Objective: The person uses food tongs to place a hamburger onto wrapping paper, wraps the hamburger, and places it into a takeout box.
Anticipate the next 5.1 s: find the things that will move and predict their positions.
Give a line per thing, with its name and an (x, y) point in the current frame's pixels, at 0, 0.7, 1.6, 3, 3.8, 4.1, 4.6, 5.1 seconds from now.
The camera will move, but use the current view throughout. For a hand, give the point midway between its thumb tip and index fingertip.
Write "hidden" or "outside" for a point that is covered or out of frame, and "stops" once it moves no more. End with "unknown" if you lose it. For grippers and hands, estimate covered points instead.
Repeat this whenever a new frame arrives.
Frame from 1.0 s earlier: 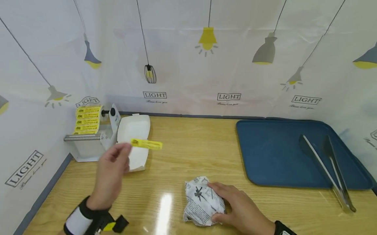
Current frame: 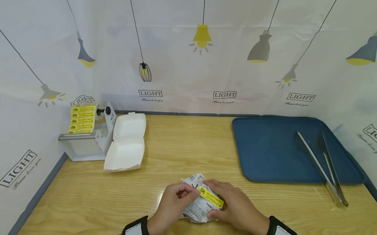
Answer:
left hand: (199, 190) (199, 192) (204, 196) (203, 205) stops
right hand: (204, 194) (204, 193) (204, 193) (211, 191) stops

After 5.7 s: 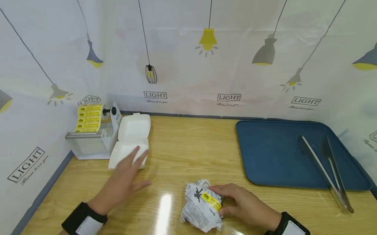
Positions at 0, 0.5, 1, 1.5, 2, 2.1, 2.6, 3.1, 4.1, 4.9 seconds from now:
yellow sticker label: (211, 201) (211, 202) (211, 201) (211, 201) (211, 200) (211, 200) (213, 201) (215, 203) (213, 202) (197, 188)
paper-wrapped hamburger: (202, 206) (202, 206) (202, 206) (202, 206) (202, 206) (202, 206) (205, 205) (208, 205) (208, 206) (191, 193)
clamshell takeout box: (131, 141) (132, 141) (140, 148) (157, 169) (164, 186) (164, 187) (163, 183) stops
left hand: (155, 166) (133, 166) (139, 177) (154, 206) (161, 230) (162, 229) (182, 200) (204, 197) (205, 201) (189, 189)

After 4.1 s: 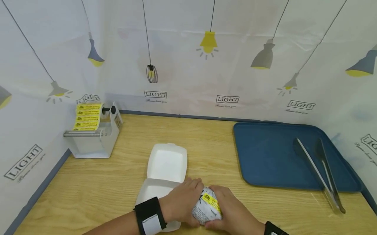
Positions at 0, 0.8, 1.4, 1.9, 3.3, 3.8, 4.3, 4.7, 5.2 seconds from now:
yellow sticker label: (211, 201) (196, 187) (168, 196) (166, 199) (167, 200) (170, 200) (174, 200) (195, 199) (195, 198)
paper-wrapped hamburger: (206, 206) (190, 193) (161, 201) (161, 204) (162, 206) (165, 208) (168, 208) (186, 206) (185, 205)
clamshell takeout box: (164, 181) (164, 181) (164, 181) (164, 181) (164, 181) (164, 181) (167, 184) (184, 184) (185, 186)
left hand: (203, 201) (188, 188) (166, 199) (167, 201) (166, 201) (167, 202) (171, 202) (183, 192) (150, 142)
right hand: (204, 201) (190, 189) (165, 197) (164, 199) (170, 199) (173, 200) (178, 198) (196, 196) (207, 147)

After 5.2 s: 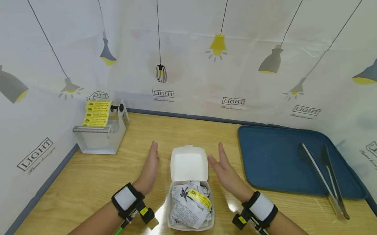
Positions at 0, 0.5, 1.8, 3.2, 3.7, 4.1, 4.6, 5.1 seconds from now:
clamshell takeout box: (190, 185) (190, 185) (191, 189) (190, 199) (190, 197) (191, 196) (190, 198) (194, 200)
left hand: (157, 141) (172, 142) (171, 158) (185, 203) (186, 200) (186, 200) (185, 201) (188, 196)
right hand: (213, 148) (206, 147) (206, 163) (201, 207) (202, 204) (202, 203) (201, 206) (207, 199)

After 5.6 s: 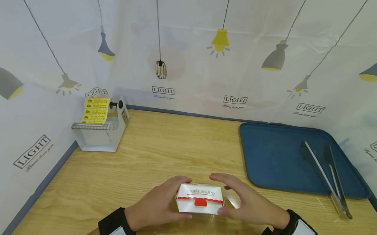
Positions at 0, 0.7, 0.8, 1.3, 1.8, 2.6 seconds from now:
right hand: (211, 189) (199, 188) (199, 188) (200, 187) (199, 186) (205, 187)

